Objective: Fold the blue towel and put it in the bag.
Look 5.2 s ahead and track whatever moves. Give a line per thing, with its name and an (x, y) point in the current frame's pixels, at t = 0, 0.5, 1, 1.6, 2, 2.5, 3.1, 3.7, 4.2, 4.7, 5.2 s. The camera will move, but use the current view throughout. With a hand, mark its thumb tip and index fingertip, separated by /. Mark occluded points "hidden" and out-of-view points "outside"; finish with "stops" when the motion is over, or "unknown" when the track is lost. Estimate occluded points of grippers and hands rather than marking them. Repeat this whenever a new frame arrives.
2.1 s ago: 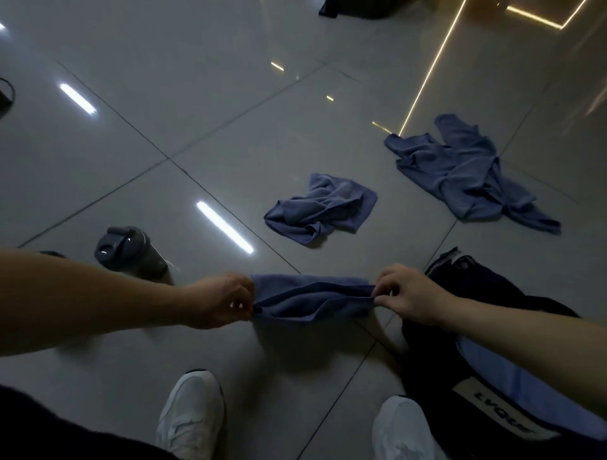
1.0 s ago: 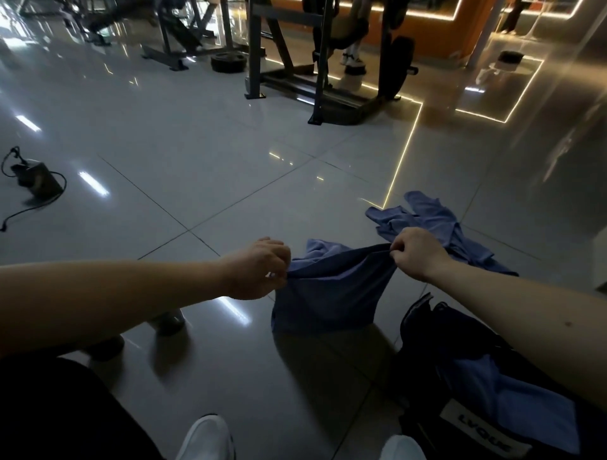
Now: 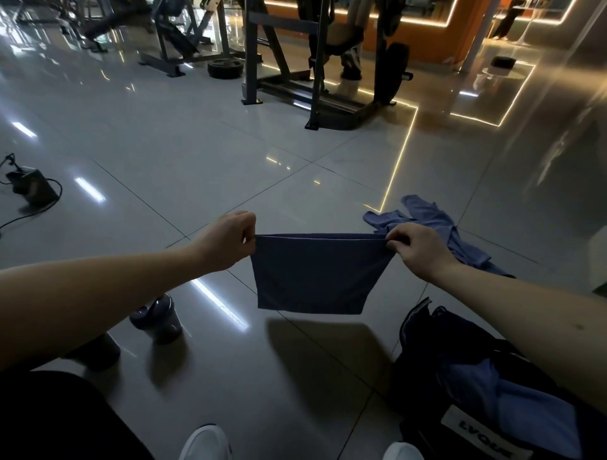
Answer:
blue towel: (318, 272) (318, 292) (318, 292) (320, 278) (326, 282) (309, 362) (306, 349) stops
left hand: (248, 242)/(244, 240) (250, 254)/(261, 259) (257, 271)/(263, 271) (275, 235)/(269, 234) (268, 293)/(267, 283) (253, 399)/(262, 391) (266, 318)/(266, 315) (265, 313)/(265, 307) (291, 356)/(282, 329) (341, 382)/(344, 370) (354, 387)/(355, 379)
right hand: (390, 242)/(386, 243) (384, 246)/(381, 247) (384, 255)/(379, 255) (385, 237)/(385, 241) (383, 280)/(385, 278) (366, 395)/(365, 393) (348, 321)/(352, 324) (336, 340)/(340, 318) (336, 396)/(332, 354) (345, 330)/(344, 311) (353, 335)/(354, 330)

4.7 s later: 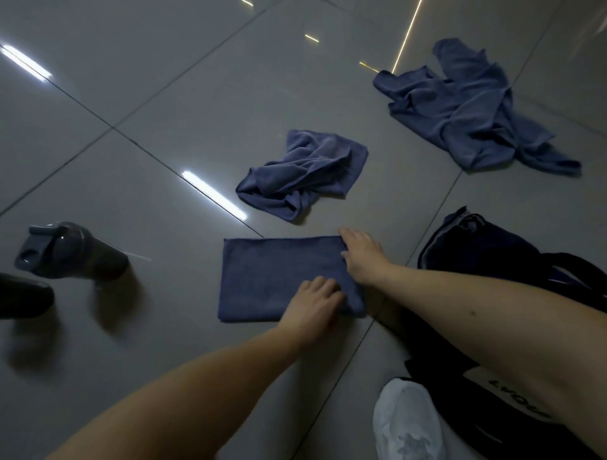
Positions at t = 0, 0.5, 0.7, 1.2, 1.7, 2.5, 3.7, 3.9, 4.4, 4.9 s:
blue towel: (287, 278) (291, 278) (293, 278) (287, 286) (271, 283) (259, 275) (263, 265) (265, 266) (272, 267) (273, 258)
left hand: (336, 317)/(341, 301) (352, 319)/(354, 309) (358, 331)/(350, 325) (308, 339)/(314, 320) (261, 329)/(270, 328) (232, 284)/(218, 279) (254, 277)/(230, 250) (254, 273)/(233, 254) (254, 263)/(234, 252) (272, 254)/(260, 248)
right hand: (343, 250)/(342, 226) (353, 256)/(355, 250) (356, 260)/(358, 252) (354, 274)/(331, 266) (344, 282)/(335, 283) (278, 256)/(287, 255) (286, 315)/(270, 280) (283, 319)/(267, 281) (281, 310)/(271, 281) (275, 246)/(274, 248)

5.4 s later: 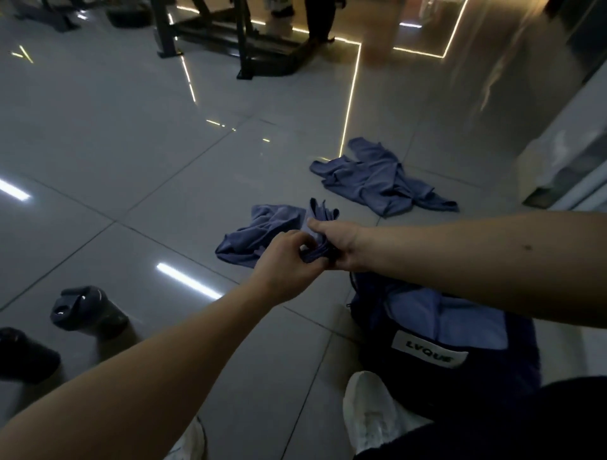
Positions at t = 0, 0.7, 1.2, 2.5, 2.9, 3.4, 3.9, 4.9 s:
blue towel: (321, 232) (417, 270) (454, 282) (470, 303) (480, 308) (476, 311) (485, 320) (479, 323)
dark navy duffel bag: (446, 332) (446, 332) (446, 332) (426, 325) (427, 328) (420, 329) stops
left hand: (329, 257)/(320, 257) (406, 268)/(391, 263) (481, 307)/(466, 270) (495, 331)/(481, 308) (495, 336)/(488, 310) (488, 335)/(481, 309) (491, 329)/(489, 316) (511, 365)/(521, 351)
right hand: (308, 222)/(302, 237) (440, 261)/(436, 261) (473, 289)/(480, 280) (522, 368)/(518, 377) (529, 355)/(519, 357) (542, 348)/(537, 341) (553, 321)/(557, 326) (535, 341)/(543, 341)

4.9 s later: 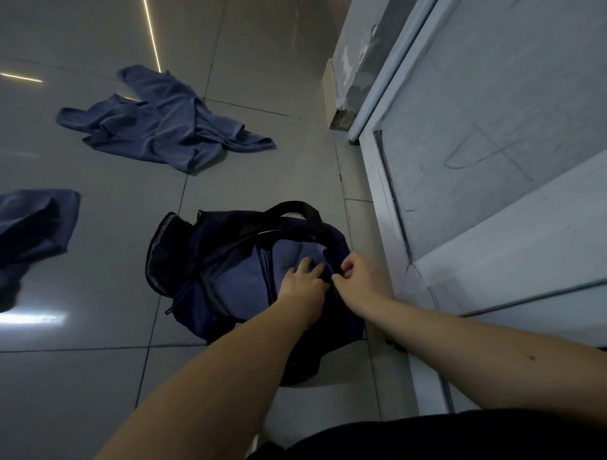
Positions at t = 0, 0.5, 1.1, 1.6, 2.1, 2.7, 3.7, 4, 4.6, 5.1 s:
blue towel: (30, 235) (30, 235) (30, 235) (30, 235) (6, 237) (16, 244) outside outside outside outside
dark navy duffel bag: (258, 285) (260, 287) (265, 288) (288, 290) (268, 272) stops
left hand: (325, 299)/(333, 280) (317, 290)/(324, 251) (313, 287)/(321, 260) (202, 275)/(218, 250) outside outside outside unknown
right hand: (336, 272)/(342, 269) (335, 258)/(340, 259) (342, 250)/(345, 254) (225, 215)/(238, 223) (27, 236)/(30, 230) outside outside outside unknown

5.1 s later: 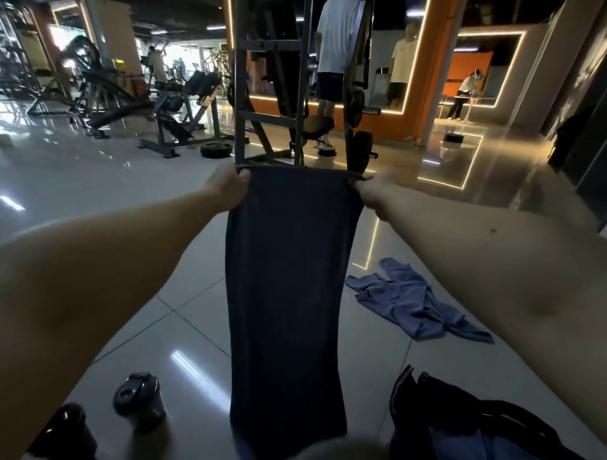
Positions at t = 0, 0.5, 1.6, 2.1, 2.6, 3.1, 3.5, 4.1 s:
blue towel: (288, 304) (293, 255) (298, 439) (301, 458) outside (297, 448) (298, 392) (306, 370)
left hand: (248, 170)/(250, 178) (255, 199)/(249, 209) (257, 389)/(238, 389) (248, 367)/(247, 368) (248, 375)/(248, 374) (252, 374)/(251, 365) (248, 357)/(246, 349) (260, 344)/(247, 341)
right hand: (349, 178)/(351, 181) (350, 211)/(352, 214) (333, 377)/(336, 380) (320, 357)/(323, 360) (318, 358)/(323, 358) (319, 354)/(322, 353) (342, 336)/(345, 337) (354, 332)/(358, 335)

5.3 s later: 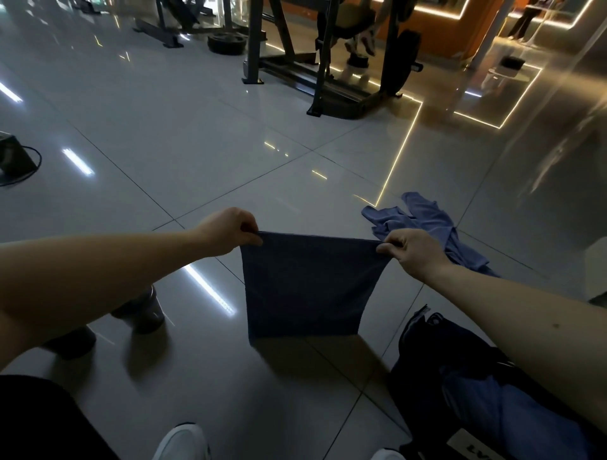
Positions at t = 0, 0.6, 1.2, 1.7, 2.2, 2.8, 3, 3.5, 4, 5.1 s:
blue towel: (308, 283) (315, 248) (298, 339) (298, 329) (297, 329) (296, 328) (301, 327) (292, 330) (299, 328) (288, 329)
left hand: (261, 241)/(255, 236) (258, 238)/(259, 235) (239, 375)/(240, 369) (249, 307)/(248, 307) (254, 301)/(253, 290) (274, 332)/(259, 307) (280, 327)/(272, 301) (341, 359)/(342, 342) (344, 362)/(356, 344) (284, 353)/(284, 353)
right hand: (378, 246)/(387, 254) (385, 237)/(381, 239) (358, 370)/(357, 371) (352, 317)/(354, 319) (341, 306)/(349, 301) (313, 349)/(322, 323) (333, 322)/(336, 303) (340, 314)/(341, 315) (351, 316)/(349, 313) (327, 321)/(325, 321)

